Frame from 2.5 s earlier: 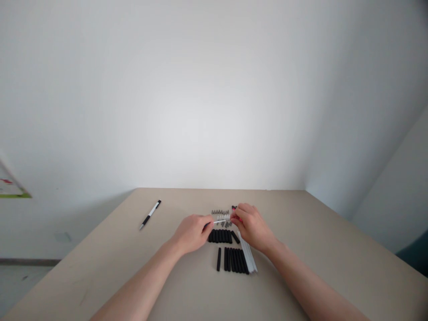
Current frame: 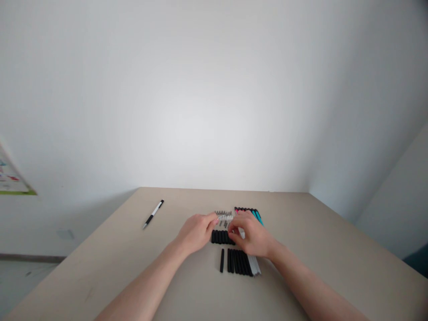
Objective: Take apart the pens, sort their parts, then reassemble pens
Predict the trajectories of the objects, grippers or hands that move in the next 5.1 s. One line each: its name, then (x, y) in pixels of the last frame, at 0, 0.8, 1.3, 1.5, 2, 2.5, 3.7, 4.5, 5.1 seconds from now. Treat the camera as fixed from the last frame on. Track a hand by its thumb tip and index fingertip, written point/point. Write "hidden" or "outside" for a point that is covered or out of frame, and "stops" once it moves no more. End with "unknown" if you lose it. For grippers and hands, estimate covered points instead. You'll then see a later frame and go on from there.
long black pen tube: (222, 260) (219, 246) (233, 218) (233, 218) (222, 228) stops
left hand: (216, 221)/(215, 229) (216, 220)/(217, 228) (217, 221)/(215, 230) (217, 222)/(216, 231) (215, 234)/(221, 225) (212, 235)/(220, 225) (219, 228)/(221, 231) stops
right hand: (233, 234)/(231, 238) (227, 242)/(222, 246) (241, 218)/(235, 219) (241, 218)/(235, 219) (228, 224)/(223, 229) (226, 225)/(223, 228) (229, 227)/(225, 226) (229, 224)/(233, 234) (227, 225)/(232, 235)

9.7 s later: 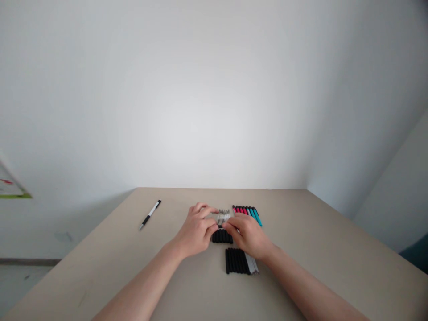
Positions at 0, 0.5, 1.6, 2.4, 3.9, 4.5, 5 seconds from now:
teal pen barrel: (213, 226) (213, 227) (213, 224) (210, 221) (202, 219) stops
long black pen tube: (221, 226) (221, 227) (222, 224) (221, 220) (212, 216) stops
short black rubber grip: hidden hidden hidden (236, 237) (232, 218) (231, 214) (228, 216)
left hand: (217, 226)/(217, 230) (217, 228)/(218, 232) (215, 223)/(218, 229) (217, 222)/(218, 224) (211, 217)/(209, 223) stops
right hand: (225, 223)/(233, 236) (225, 223)/(233, 235) (224, 223)/(233, 236) (230, 217)/(237, 231) (237, 218)/(232, 217) (237, 215)/(235, 212) (234, 220)/(232, 217)

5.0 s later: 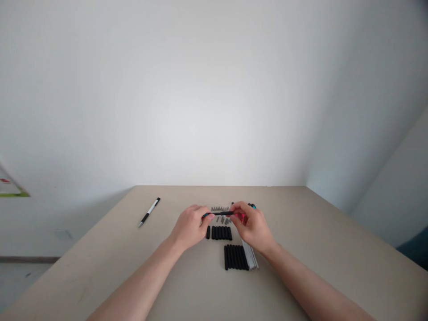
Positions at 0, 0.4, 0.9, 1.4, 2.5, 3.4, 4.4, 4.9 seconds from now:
short black rubber grip: (227, 213) (222, 218) (220, 222) (219, 222) (216, 214) (215, 215) (206, 203) (215, 216)
left hand: (212, 215)/(210, 221) (214, 220)/(218, 221) (217, 223)/(219, 225) (219, 224)/(220, 225) (215, 215)/(215, 223) (213, 216)/(210, 227) (205, 202)/(205, 218) (210, 219)/(214, 226)
right hand: (233, 216)/(231, 214) (228, 220)/(226, 219) (225, 223)/(224, 226) (224, 222)/(223, 227) (234, 212)/(226, 209) (230, 212)/(224, 212) (235, 211)/(229, 213) (227, 211)/(222, 212)

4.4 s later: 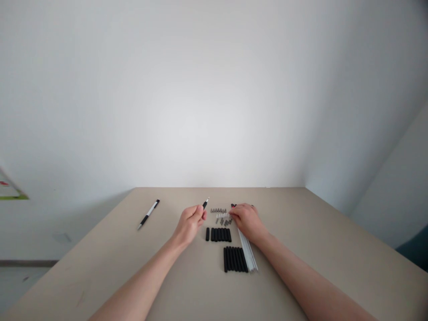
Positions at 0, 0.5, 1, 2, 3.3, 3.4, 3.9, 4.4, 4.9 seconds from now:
teal pen barrel: hidden hidden hidden (208, 226) (209, 222) (209, 221) (209, 220) (209, 216) (206, 208)
short black rubber grip: (205, 205) (214, 218) (216, 220) (216, 224) (219, 221) (219, 220) (219, 219) (220, 216) (221, 212)
silver cone pen tip: hidden (221, 213) (221, 217) (223, 223) hidden hidden hidden hidden hidden
left hand: (203, 204)/(204, 221) (209, 221)/(213, 228) (211, 222)/(212, 231) (216, 227)/(217, 228) (211, 223)/(210, 224) (211, 222)/(209, 223) (211, 220)/(213, 224) (211, 217)/(208, 215) (204, 206)/(196, 200)
right hand: (234, 213)/(228, 215) (226, 213)/(221, 214) (222, 217)/(219, 218) (222, 218)/(229, 233) (225, 215)/(237, 228) (225, 214)/(237, 228) (225, 214)/(237, 227) (227, 212)/(237, 228) (229, 212)/(234, 230)

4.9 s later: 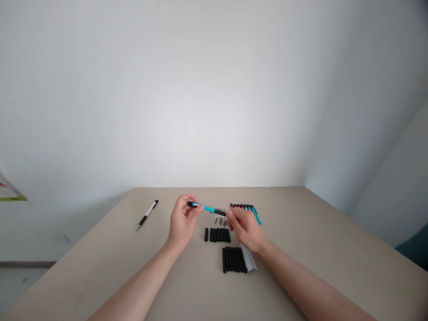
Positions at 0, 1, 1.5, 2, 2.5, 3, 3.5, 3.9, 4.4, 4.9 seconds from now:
white pen with black grip: (148, 214) (148, 214) (148, 214) (148, 214) (148, 214) (148, 214) (148, 214) (152, 215) (157, 215) hidden
teal pen barrel: (205, 208) (205, 211) (209, 213) (209, 213) (210, 214) (199, 208) (167, 204) (166, 206) stops
short black rubber grip: (220, 212) (210, 233) (212, 236) (211, 236) (211, 237) (200, 230) hidden hidden hidden hidden
silver cone pen tip: hidden hidden (215, 251) (213, 253) (212, 254) (202, 241) hidden hidden hidden hidden
left hand: (202, 206)/(195, 200) (209, 210)/(201, 195) (213, 218)/(205, 198) (213, 218)/(206, 193) (214, 218)/(210, 198) (201, 207)/(197, 192) (167, 207)/(165, 208) (166, 208)/(163, 208) (163, 210)/(167, 203) (164, 210)/(169, 203)
right hand: (228, 212)/(233, 230) (213, 241)/(217, 243) (216, 244)/(222, 248) (214, 246)/(221, 249) (213, 246)/(220, 249) (213, 239)/(215, 246) (215, 237)/(215, 242) (216, 236)/(216, 243) (217, 237)/(217, 244) (217, 239)/(217, 247)

